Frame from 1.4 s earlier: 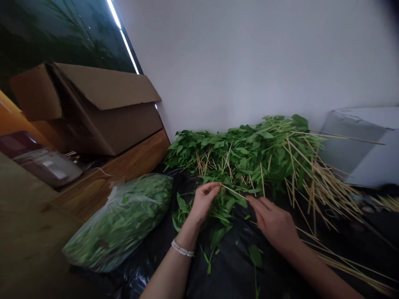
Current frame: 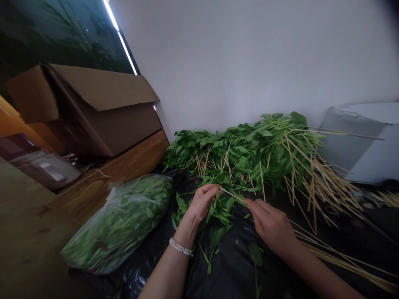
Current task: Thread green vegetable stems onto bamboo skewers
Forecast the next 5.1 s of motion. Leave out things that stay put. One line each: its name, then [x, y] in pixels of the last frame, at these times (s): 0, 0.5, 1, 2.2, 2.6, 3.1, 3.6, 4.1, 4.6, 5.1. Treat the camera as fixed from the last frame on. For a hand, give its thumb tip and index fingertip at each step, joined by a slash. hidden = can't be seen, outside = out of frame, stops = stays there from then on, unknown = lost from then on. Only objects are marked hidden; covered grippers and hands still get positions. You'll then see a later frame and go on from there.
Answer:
bamboo skewer: [235, 197] [234, 198] [266, 175] [234, 196] [234, 197] [235, 196] [235, 198] [236, 200] [235, 200] [273, 172]
leafy green stem: [217, 208] [222, 213] [266, 214] [219, 219] [218, 219] [219, 218] [218, 220] [218, 221] [220, 226] [260, 214]
leafy green stem: hidden hidden [222, 209] [211, 205] [212, 205] [215, 204] [215, 205] [217, 206] [223, 214] [251, 201]
left hand: [220, 188]/[220, 187] [229, 194]/[229, 193] [227, 206]/[229, 205] [217, 185]/[217, 183] [219, 187]/[218, 184] [221, 189]/[219, 186] [223, 191]/[222, 188] [226, 193]/[226, 192] [235, 201]/[235, 200] [228, 203]/[227, 205]
right hand: [252, 209]/[243, 202] [252, 209]/[243, 202] [278, 190]/[272, 185] [252, 208]/[243, 202] [251, 209]/[243, 202] [250, 208]/[243, 202] [250, 209]/[242, 204] [249, 208]/[242, 207] [248, 210]/[240, 208] [279, 189]/[273, 187]

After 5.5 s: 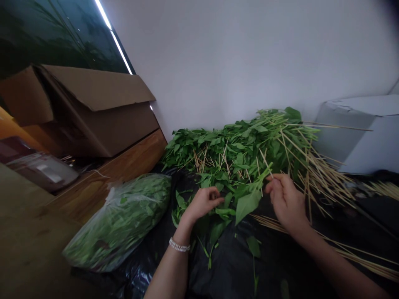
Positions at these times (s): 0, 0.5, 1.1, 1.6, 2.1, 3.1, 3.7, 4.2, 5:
bamboo skewer: [268, 167] [265, 167] [260, 169] [232, 191] [232, 191] [232, 191] [233, 193] [232, 193] [257, 170]
leafy green stem: [249, 202] [245, 196] [242, 198] [234, 222] [233, 225] [233, 225] [234, 229] [233, 230] [245, 204]
leafy green stem: [244, 189] [242, 184] [238, 185] [223, 211] [223, 213] [223, 213] [223, 217] [223, 217] [238, 190]
leafy green stem: [224, 211] [220, 212] [208, 203] [213, 199] [214, 200] [213, 202] [215, 203] [214, 204] [230, 185]
left hand: [224, 201]/[220, 202] [223, 201]/[220, 200] [216, 185]/[215, 184] [217, 182]/[218, 180] [219, 183]/[221, 182] [218, 183]/[220, 184] [220, 185]/[222, 191] [220, 186]/[221, 188] [228, 193]/[228, 189]
right hand: [274, 182]/[267, 181] [272, 182]/[267, 181] [267, 183]/[262, 183] [246, 199]/[241, 203] [246, 200]/[241, 204] [246, 200]/[242, 204] [246, 202]/[240, 204] [246, 203]/[239, 204] [266, 185]/[261, 185]

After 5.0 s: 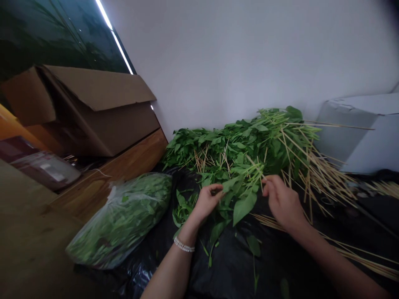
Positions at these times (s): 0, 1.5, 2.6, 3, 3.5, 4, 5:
bamboo skewer: [257, 169] [272, 165] [233, 190] [233, 190] [233, 191] [233, 194] [246, 178]
leafy green stem: [245, 203] [248, 185] [235, 218] [235, 218] [235, 219] [235, 219] [240, 195]
leafy green stem: [238, 189] [248, 170] [225, 204] [225, 204] [225, 205] [225, 207] [232, 186]
leafy green stem: [231, 184] [244, 165] [217, 203] [219, 200] [219, 202] [219, 204] [225, 188]
leafy green stem: hidden [230, 208] [210, 199] [209, 207] [210, 208] [211, 211] [221, 193]
left hand: [229, 193]/[228, 189] [236, 210]/[236, 208] [216, 181]/[214, 179] [218, 183]/[217, 180] [219, 185]/[217, 182] [221, 187]/[220, 185] [204, 198]/[205, 197]
right hand: [267, 185]/[261, 185] [277, 177]/[270, 177] [247, 198]/[242, 203] [247, 198]/[242, 203] [246, 199]/[242, 204] [244, 201]/[241, 207] [256, 191]/[251, 192]

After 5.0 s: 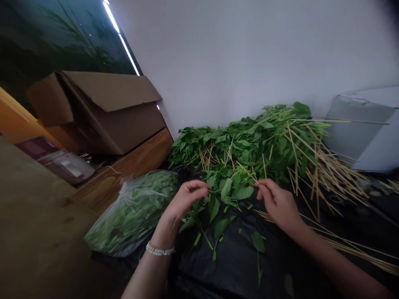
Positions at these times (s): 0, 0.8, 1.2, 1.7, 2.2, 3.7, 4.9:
bamboo skewer: [250, 174] [250, 176] [251, 174] [250, 174] [240, 181] [236, 191] [241, 172]
leafy green stem: [244, 191] [244, 192] [244, 191] [244, 191] [236, 208] [241, 222] [216, 180]
leafy green stem: [236, 182] [237, 182] [237, 181] [237, 181] [230, 198] [233, 212] [212, 172]
leafy green stem: [229, 184] [229, 185] [230, 183] [230, 184] [225, 202] [227, 208] [209, 168]
leafy green stem: [225, 189] [225, 190] [226, 187] [227, 190] [222, 212] [223, 212] [207, 167]
leafy green stem: hidden [193, 207] [196, 204] [207, 189] [214, 199] [218, 214] [205, 164]
left hand: [209, 193]/[209, 192] [196, 190]/[197, 189] [200, 212]/[201, 211] [210, 175]/[209, 173] [217, 180]/[218, 179] [223, 184]/[222, 184] [205, 173]/[210, 172]
right hand: [260, 187]/[256, 188] [261, 187]/[256, 187] [261, 186]/[256, 188] [261, 186]/[256, 188] [254, 190]/[250, 196] [248, 199]/[245, 206] [256, 187]/[252, 191]

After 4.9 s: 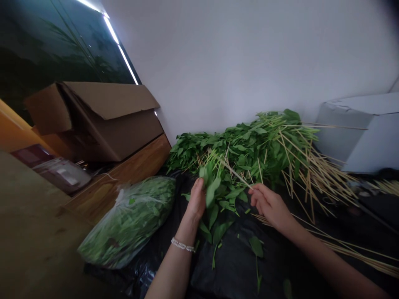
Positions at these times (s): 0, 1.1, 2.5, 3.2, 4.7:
bamboo skewer: [238, 176] [212, 133] hidden hidden hidden
leafy green stem: [214, 184] [198, 132] hidden hidden hidden
leafy green stem: [210, 177] [198, 128] hidden hidden hidden
leafy green stem: [207, 174] [197, 124] hidden hidden hidden
leafy green stem: [205, 172] [197, 121] hidden hidden hidden
leafy green stem: [203, 169] [198, 119] hidden hidden hidden
bamboo skewer: hidden hidden [295, 226] [276, 213] [245, 190]
left hand: [203, 178]/[208, 177] [214, 144]/[217, 147] [216, 185]/[218, 187] [218, 185]/[220, 187] [220, 182]/[222, 179]
right hand: [253, 191]/[249, 195] [242, 207]/[233, 201] [270, 191]/[269, 194] [275, 209]/[276, 216] [254, 197]/[245, 193]

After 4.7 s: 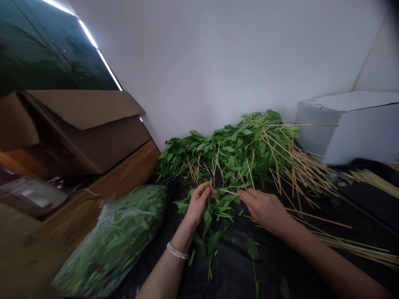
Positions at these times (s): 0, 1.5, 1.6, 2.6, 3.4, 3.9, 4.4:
bamboo skewer: [236, 194] [232, 197] [232, 198] [230, 202] [254, 165] [232, 185] [229, 194]
leafy green stem: [209, 208] [214, 216] [214, 217] [220, 224] [250, 195] [229, 221] [221, 225]
leafy green stem: hidden hidden hidden hidden [228, 217] [210, 206] [211, 204]
left hand: [211, 187]/[213, 184] [220, 195]/[219, 192] [220, 195]/[219, 193] [230, 203]/[230, 202] [226, 211]/[224, 206] [213, 190]/[212, 190] [211, 189]/[212, 184]
right hand: [245, 199]/[237, 195] [244, 205]/[235, 200] [244, 205]/[235, 200] [239, 207]/[232, 206] [266, 179]/[260, 177] [248, 196]/[241, 194] [246, 204]/[236, 199]

